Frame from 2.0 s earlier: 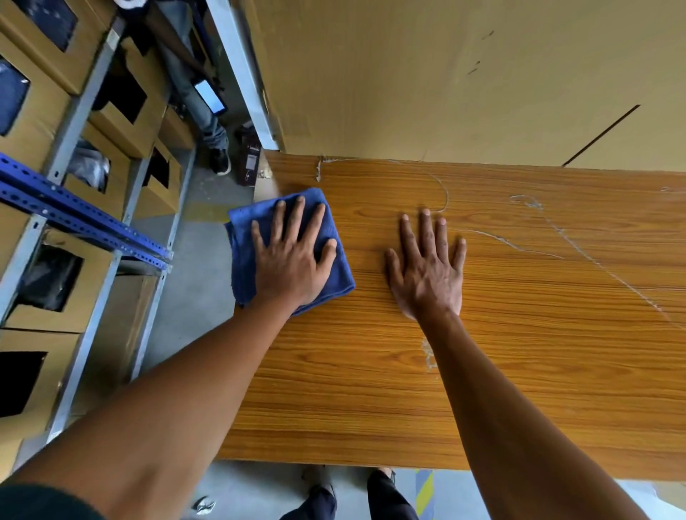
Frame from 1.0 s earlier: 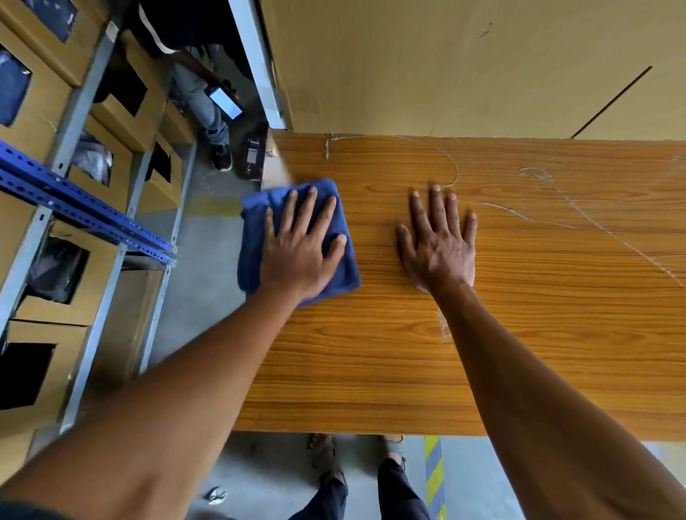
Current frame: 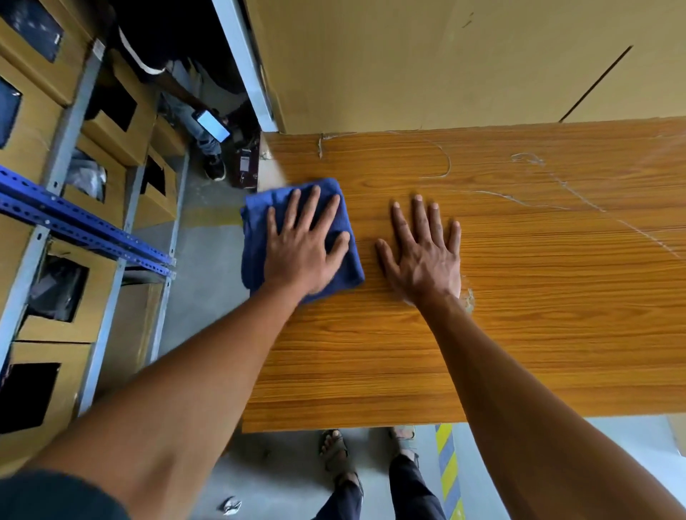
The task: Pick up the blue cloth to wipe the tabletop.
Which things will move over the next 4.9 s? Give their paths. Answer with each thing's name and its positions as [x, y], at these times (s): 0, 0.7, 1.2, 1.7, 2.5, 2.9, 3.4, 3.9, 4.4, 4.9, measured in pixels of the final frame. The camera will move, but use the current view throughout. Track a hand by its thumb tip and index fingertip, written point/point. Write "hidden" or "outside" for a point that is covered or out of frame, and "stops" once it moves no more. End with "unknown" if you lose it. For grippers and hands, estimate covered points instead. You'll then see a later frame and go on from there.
blue folded cloth: [301, 240] [296, 239] [300, 258] [299, 224] [299, 248] [304, 201] [307, 217] [301, 340] [292, 254] [290, 263]
left hand: [345, 236]/[333, 198] [340, 236]/[327, 199] [343, 254]/[328, 217] [340, 219]/[327, 185] [342, 243]/[326, 207] [348, 192]/[329, 161] [351, 212]/[338, 178] [349, 336]/[336, 290] [336, 251]/[322, 213] [333, 258]/[320, 221]
right hand: [383, 238]/[403, 201] [382, 234]/[402, 198] [384, 237]/[404, 202] [384, 237]/[403, 201] [385, 235]/[402, 200] [387, 236]/[402, 203] [391, 236]/[404, 203] [386, 249]/[403, 214] [381, 275]/[398, 237] [380, 276]/[397, 237]

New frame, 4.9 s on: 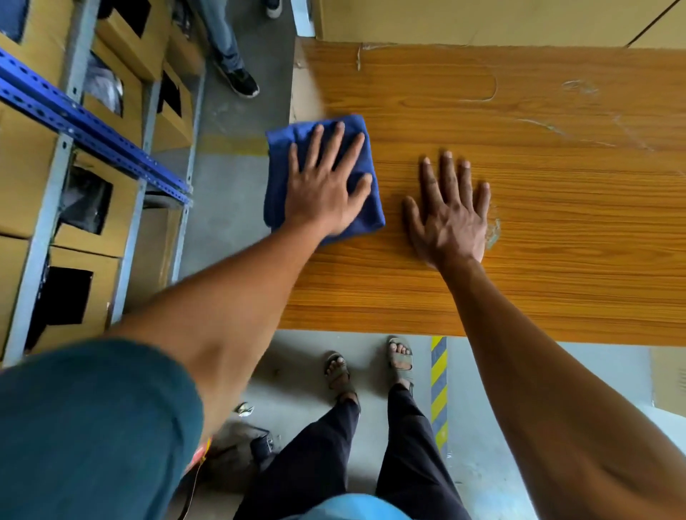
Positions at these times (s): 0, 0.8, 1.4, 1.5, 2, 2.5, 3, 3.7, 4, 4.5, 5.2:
blue folded cloth: [323, 178] [321, 198] [322, 206] [326, 218] [352, 191] [383, 264] [396, 275] [398, 274] [393, 180] [388, 259] [391, 111]
left hand: [367, 175]/[356, 136] [367, 199]/[356, 158] [367, 203]/[354, 162] [373, 218]/[362, 177] [404, 191]/[393, 149] [433, 273]/[435, 227] [447, 282]/[447, 236] [447, 278]/[444, 233] [445, 181]/[432, 141] [438, 260]/[435, 215] [437, 112]/[431, 72]
right hand: [412, 197]/[434, 158] [413, 199]/[434, 161] [426, 223]/[441, 184] [426, 223]/[442, 183] [428, 222]/[441, 184] [479, 227]/[495, 190] [489, 226]/[498, 189] [489, 226]/[498, 190] [486, 226]/[496, 190] [481, 215]/[493, 176] [480, 101]/[496, 67]

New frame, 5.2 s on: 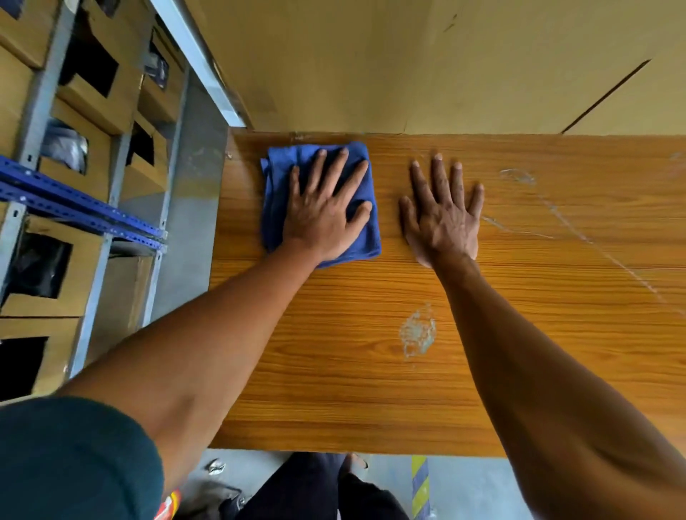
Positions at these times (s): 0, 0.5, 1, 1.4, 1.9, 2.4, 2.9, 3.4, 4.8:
blue folded cloth: [320, 204] [317, 197] [318, 191] [311, 230] [296, 222] [305, 239] [296, 246] [292, 258] [255, 259]
left hand: [367, 205]/[360, 164] [363, 202]/[355, 162] [364, 193]/[355, 152] [358, 225]/[347, 184] [342, 210]/[318, 172] [351, 227]/[328, 189] [341, 230]/[314, 194] [337, 242]/[312, 204] [299, 254]/[283, 210]
right hand: [408, 195]/[424, 161] [408, 195]/[424, 159] [408, 192]/[425, 157] [410, 193]/[428, 157] [412, 194]/[430, 158] [410, 194]/[426, 159] [409, 194]/[426, 159] [410, 196]/[426, 160] [340, 241]/[366, 198]

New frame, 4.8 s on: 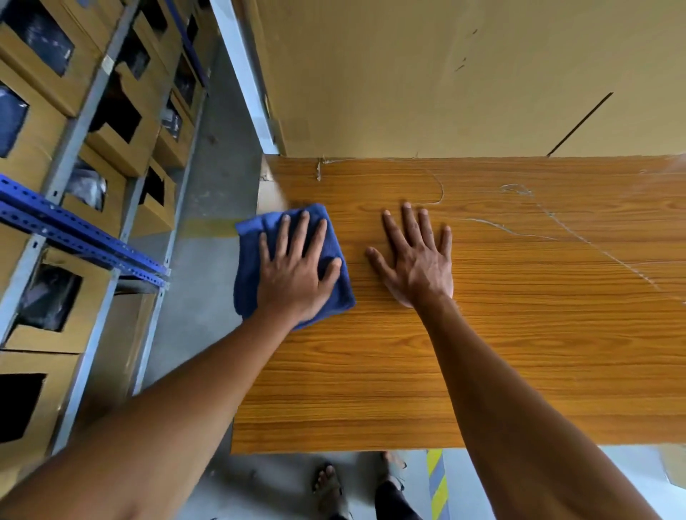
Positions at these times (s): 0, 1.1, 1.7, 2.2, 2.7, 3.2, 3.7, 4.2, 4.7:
blue folded cloth: [293, 266] [330, 354] [370, 363] [322, 205] [388, 205] [424, 216] [435, 230] [431, 242] [438, 279]
left hand: [334, 260]/[317, 222] [381, 349]/[364, 303] [421, 361]/[407, 314] [362, 189]/[337, 165] [431, 199]/[414, 169] [471, 214]/[453, 182] [482, 228]/[461, 193] [478, 243]/[463, 206] [486, 277]/[471, 238]
right hand: [373, 245]/[392, 209] [426, 302]/[429, 267] [446, 280]/[451, 251] [446, 219]/[452, 193] [495, 225]/[504, 203] [506, 228]/[516, 199] [507, 228]/[516, 199] [508, 227]/[515, 199] [510, 231]/[513, 204]

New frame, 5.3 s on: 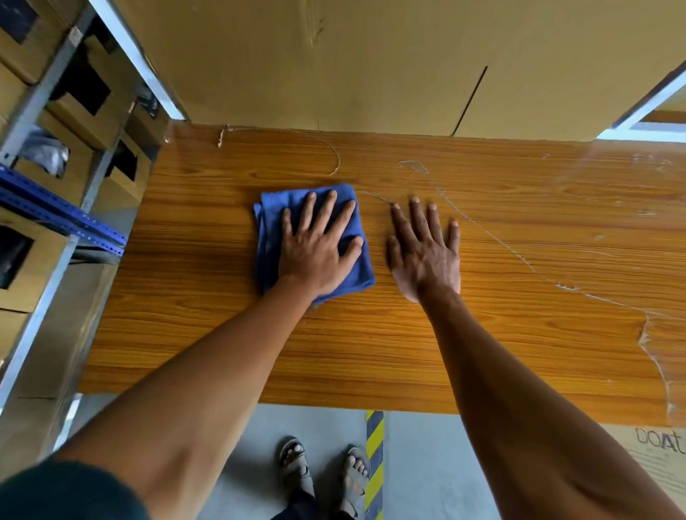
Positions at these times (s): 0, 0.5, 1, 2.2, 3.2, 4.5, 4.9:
blue folded cloth: [313, 243] [313, 243] [315, 224] [303, 275] [397, 323] [383, 283] [387, 302]
left hand: [358, 239]/[347, 202] [358, 239]/[346, 203] [360, 221]/[346, 186] [353, 273]/[338, 235] [450, 332]/[445, 283] [434, 277]/[415, 238] [438, 301]/[422, 257]
right hand: [396, 235]/[403, 201] [395, 236]/[403, 203] [397, 234]/[403, 203] [395, 269]/[403, 234] [478, 287]/[484, 254] stops

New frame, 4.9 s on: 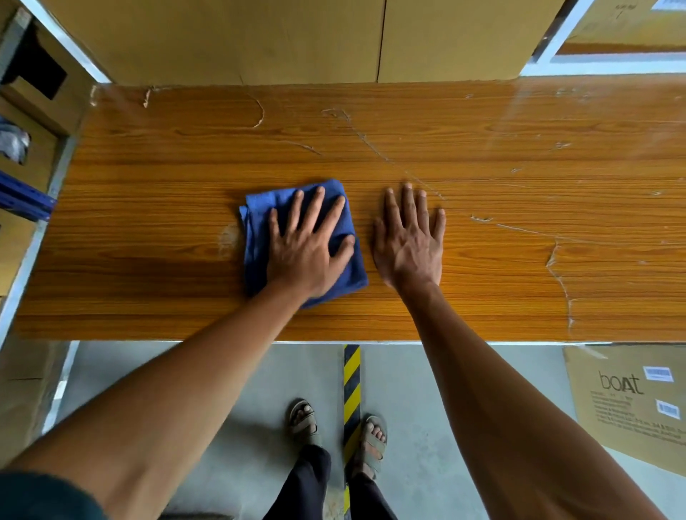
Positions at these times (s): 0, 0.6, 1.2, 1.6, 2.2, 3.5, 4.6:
blue folded cloth: [302, 242] [299, 197] [301, 174] [295, 146] [284, 130] [327, 134] [339, 132]
left hand: [350, 237]/[336, 198] [345, 192]/[333, 157] [345, 170]/[337, 136] [336, 143]/[327, 112] [326, 115]/[311, 91] [370, 129]/[366, 100] [382, 129]/[378, 101]
right hand: [382, 219]/[396, 189] [384, 183]/[401, 151] [387, 163]/[403, 134] [386, 163]/[405, 133] [387, 161]/[405, 132] [387, 160]/[404, 131] [392, 158]/[404, 132]

